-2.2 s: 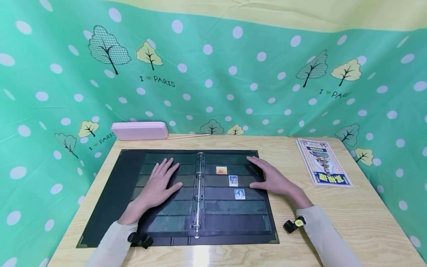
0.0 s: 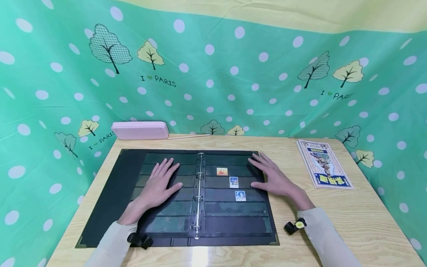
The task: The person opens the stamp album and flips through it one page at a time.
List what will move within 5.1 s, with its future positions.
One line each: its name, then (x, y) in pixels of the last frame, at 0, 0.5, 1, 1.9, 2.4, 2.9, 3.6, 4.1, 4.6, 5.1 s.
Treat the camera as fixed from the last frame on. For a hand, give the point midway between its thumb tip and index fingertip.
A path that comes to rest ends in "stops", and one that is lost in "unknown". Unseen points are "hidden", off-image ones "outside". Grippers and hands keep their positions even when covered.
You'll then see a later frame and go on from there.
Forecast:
black album page with three stamps: (234, 192) (234, 192) (234, 192) (233, 192) (235, 191) (235, 190) (235, 189) (227, 188) (215, 188) (215, 188)
right hand: (248, 172) (250, 170) (250, 171) (249, 170) (254, 162) (258, 164) (250, 161) (251, 157) (247, 164) (247, 163)

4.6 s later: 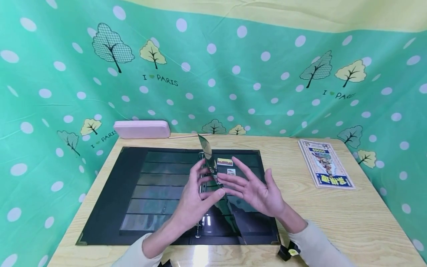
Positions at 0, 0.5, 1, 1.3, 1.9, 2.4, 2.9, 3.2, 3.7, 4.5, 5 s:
black album page with three stamps: (217, 187) (217, 187) (208, 182) (196, 179) (180, 180) (172, 181) (162, 184) (162, 188) (166, 191) stops
left hand: (211, 173) (209, 172) (190, 163) (176, 157) (158, 153) (148, 147) (130, 159) (128, 169) (136, 177) (172, 181) (179, 181)
right hand: (248, 163) (248, 163) (260, 150) (261, 151) (241, 177) stops

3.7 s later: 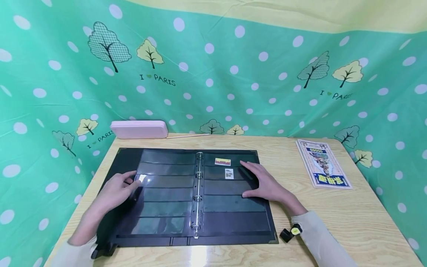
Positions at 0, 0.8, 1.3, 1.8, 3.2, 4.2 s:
left hand: (133, 178) (169, 181) (177, 182) stops

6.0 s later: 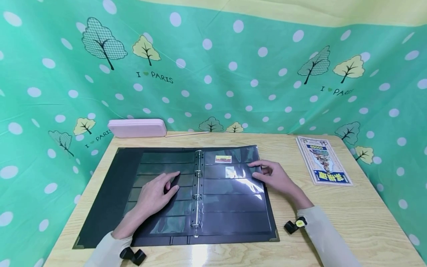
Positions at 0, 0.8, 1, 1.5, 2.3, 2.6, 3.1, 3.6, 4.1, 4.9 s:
black album page with yellow-red and white stamps: (234, 188) (235, 187) (234, 186) (234, 183) (232, 186) (229, 186) (229, 187) (227, 188) (219, 183) (184, 175)
right hand: (249, 171) (262, 162) (264, 158) (256, 159) (244, 162) (239, 165) (230, 171) (229, 174) (239, 164) (243, 169)

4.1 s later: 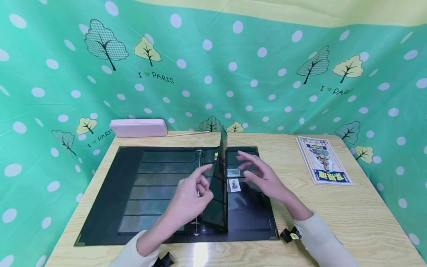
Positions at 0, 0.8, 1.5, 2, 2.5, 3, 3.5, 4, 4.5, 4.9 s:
black album page with yellow-red and white stamps: (219, 182) (184, 174) (177, 176) (171, 177) (162, 182) (159, 187) (163, 189) stops
left hand: (208, 179) (170, 158) (160, 162) (151, 155) (137, 165) (130, 175) (129, 181) (132, 182) (163, 179) (179, 172)
right hand: (239, 163) (243, 169) (242, 175) (240, 179) stops

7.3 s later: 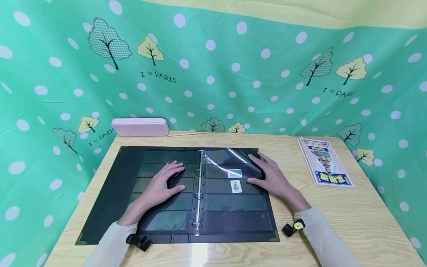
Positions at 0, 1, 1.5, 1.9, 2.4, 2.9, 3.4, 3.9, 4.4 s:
black album page with blue and white stamps: (236, 188) (236, 187) (236, 186) (235, 185) (234, 184) (230, 183) (222, 184) (220, 184) (197, 179)
right hand: (247, 168) (256, 160) (260, 161) (260, 163) (258, 160) (260, 154) (257, 158) (255, 156) (252, 154)

